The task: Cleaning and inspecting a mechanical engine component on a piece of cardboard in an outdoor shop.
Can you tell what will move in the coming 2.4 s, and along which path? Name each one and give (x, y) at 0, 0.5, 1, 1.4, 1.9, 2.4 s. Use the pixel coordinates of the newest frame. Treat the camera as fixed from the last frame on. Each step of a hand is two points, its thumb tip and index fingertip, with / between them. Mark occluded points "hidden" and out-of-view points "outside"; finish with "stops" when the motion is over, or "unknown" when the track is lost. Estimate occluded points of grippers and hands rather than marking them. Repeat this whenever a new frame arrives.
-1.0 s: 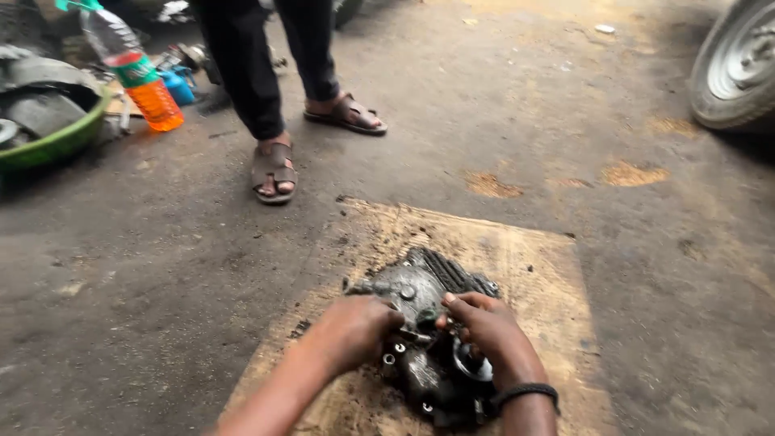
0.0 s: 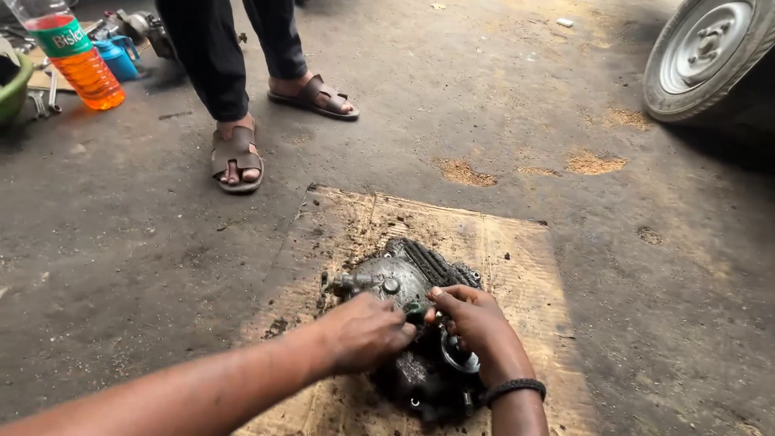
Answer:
small dark cleaning tool: (413, 323) (410, 329) (407, 335) (405, 341) (397, 347) (390, 335)
left hand: (397, 335)/(389, 334) (394, 344)/(384, 345) (380, 355)/(385, 354) (380, 338)/(393, 340) (387, 356)/(409, 359) (378, 347)/(399, 344)

